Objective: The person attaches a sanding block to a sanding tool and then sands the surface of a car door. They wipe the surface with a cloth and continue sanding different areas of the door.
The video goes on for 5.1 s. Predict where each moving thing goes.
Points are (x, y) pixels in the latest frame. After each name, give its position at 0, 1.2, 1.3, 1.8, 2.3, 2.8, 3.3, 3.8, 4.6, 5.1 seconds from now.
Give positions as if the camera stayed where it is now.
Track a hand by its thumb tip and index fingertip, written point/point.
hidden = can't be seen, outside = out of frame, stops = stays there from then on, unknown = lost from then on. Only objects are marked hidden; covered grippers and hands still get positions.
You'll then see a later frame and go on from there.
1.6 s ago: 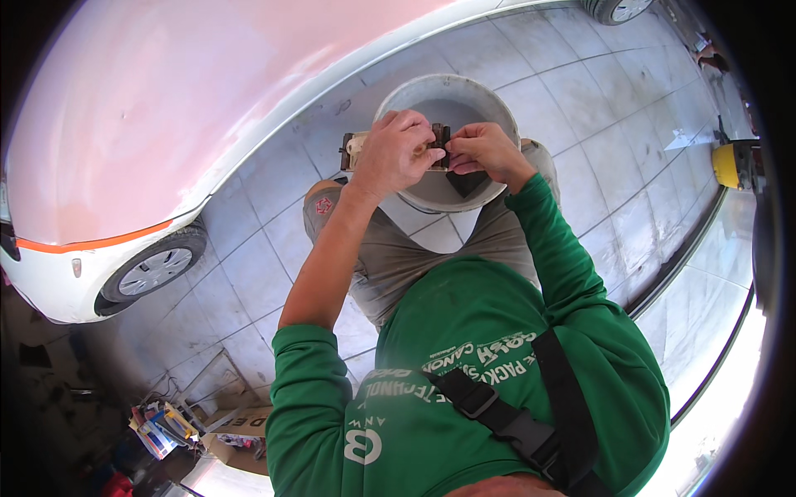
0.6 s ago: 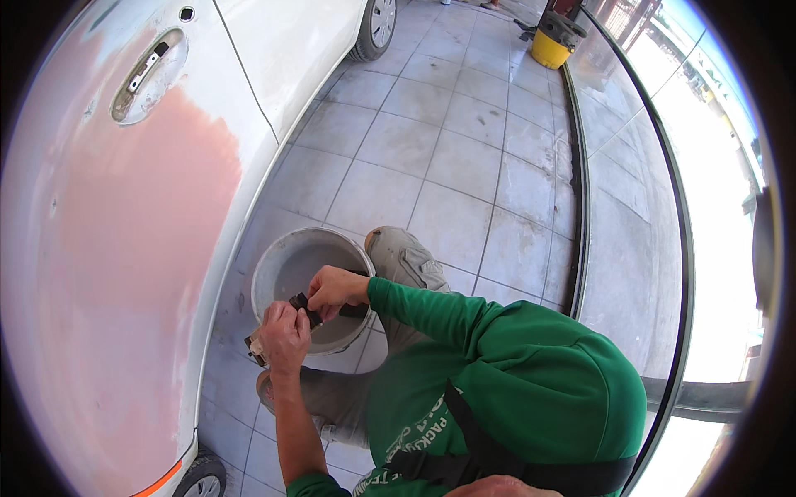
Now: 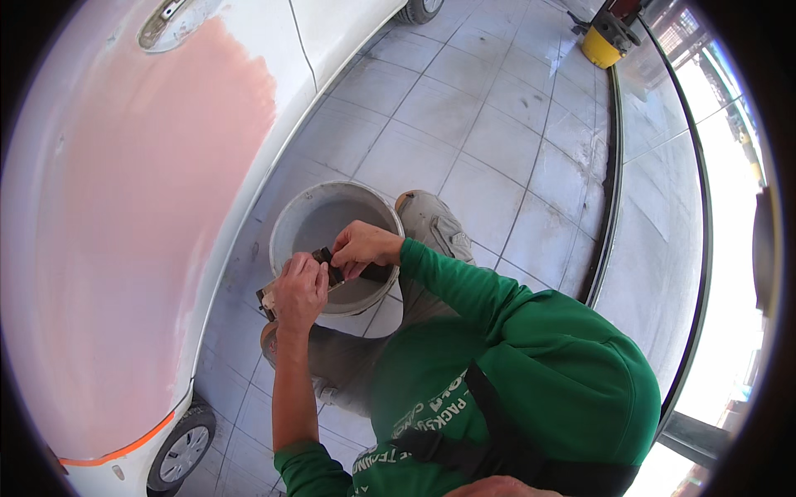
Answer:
left hand: (330, 261)/(321, 264) (346, 281)/(334, 243) (346, 281)/(334, 243) (347, 281)/(328, 240) (347, 270)/(328, 244) (342, 271)/(329, 247) (344, 264)/(331, 246) (338, 271)/(327, 247) (338, 281)/(327, 249) (324, 268)/(326, 261)

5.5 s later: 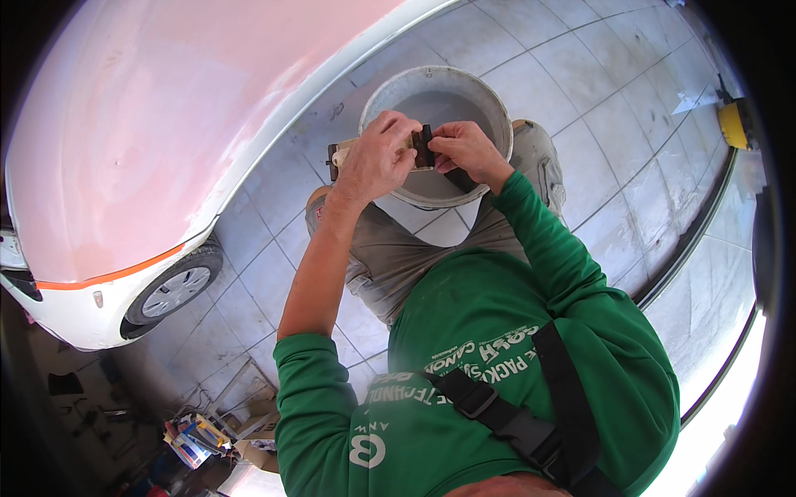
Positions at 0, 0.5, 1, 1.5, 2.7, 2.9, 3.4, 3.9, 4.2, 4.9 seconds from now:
left hand: (409, 147)/(413, 134) (418, 157)/(410, 145) (420, 169)/(420, 127) (422, 169)/(424, 127) (421, 164)/(426, 135) (423, 165)/(427, 135) (425, 167)/(425, 121) (422, 164)/(423, 121) (411, 149)/(418, 138) (411, 148)/(400, 137)

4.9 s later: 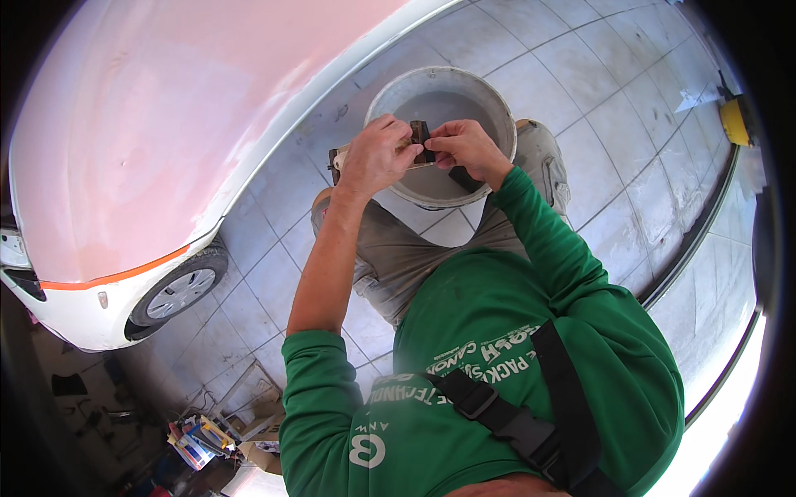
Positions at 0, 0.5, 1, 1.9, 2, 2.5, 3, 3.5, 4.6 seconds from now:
left hand: (418, 148)/(407, 137) (414, 140)/(407, 136) (420, 144)/(405, 137) (419, 168)/(419, 124) (419, 167)/(418, 123) (417, 168)/(412, 122) (421, 172)/(423, 130) (422, 169)/(422, 126) (402, 141)/(392, 135)
right hand: (428, 141)/(428, 140) (427, 141)/(428, 141) (427, 139)/(428, 138) (429, 144)/(428, 144) (429, 144)/(427, 144) (433, 146)/(426, 142) (434, 156)/(430, 149) (427, 158)/(428, 144) (415, 153)/(422, 138)

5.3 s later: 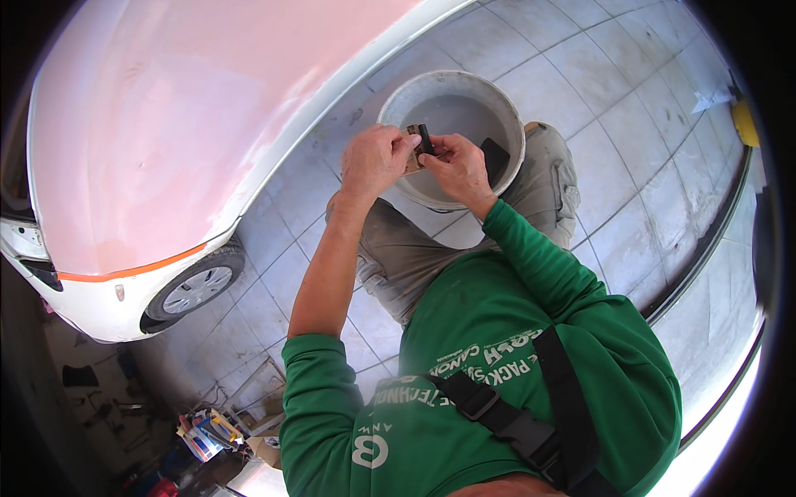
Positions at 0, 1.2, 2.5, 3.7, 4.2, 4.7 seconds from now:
left hand: (413, 142)/(398, 148) (417, 144)/(404, 144) (417, 138)/(405, 144) (420, 151)/(419, 138) stops
right hand: (423, 156)/(429, 141) (432, 137)/(446, 147) (430, 134)/(436, 132) (437, 138)/(427, 137) (433, 144)/(425, 143) (432, 144)/(424, 141)

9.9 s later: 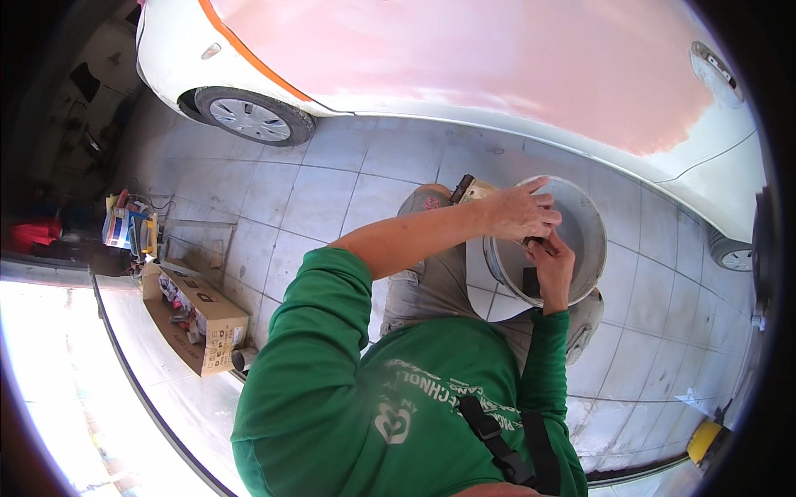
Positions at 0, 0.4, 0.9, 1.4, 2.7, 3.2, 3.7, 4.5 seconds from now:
cream hand sanding block with black sandpaper: (500, 209) (509, 207) (508, 212) (510, 212) (520, 197) (557, 225) (535, 242) (522, 244)
left hand: (534, 234)/(538, 229) (542, 229)/(527, 223) (525, 235)/(524, 232) (529, 223)/(514, 219) (540, 238)/(540, 207) (551, 262)/(554, 223) (554, 232)/(571, 177) (543, 235)/(566, 200)
right hand: (533, 240)/(544, 219) (539, 235)/(555, 218) (523, 243)/(544, 225) (529, 236)/(549, 218) (568, 216)/(584, 209) (597, 213)/(590, 191) (574, 194)/(561, 181) (566, 205)/(549, 214)

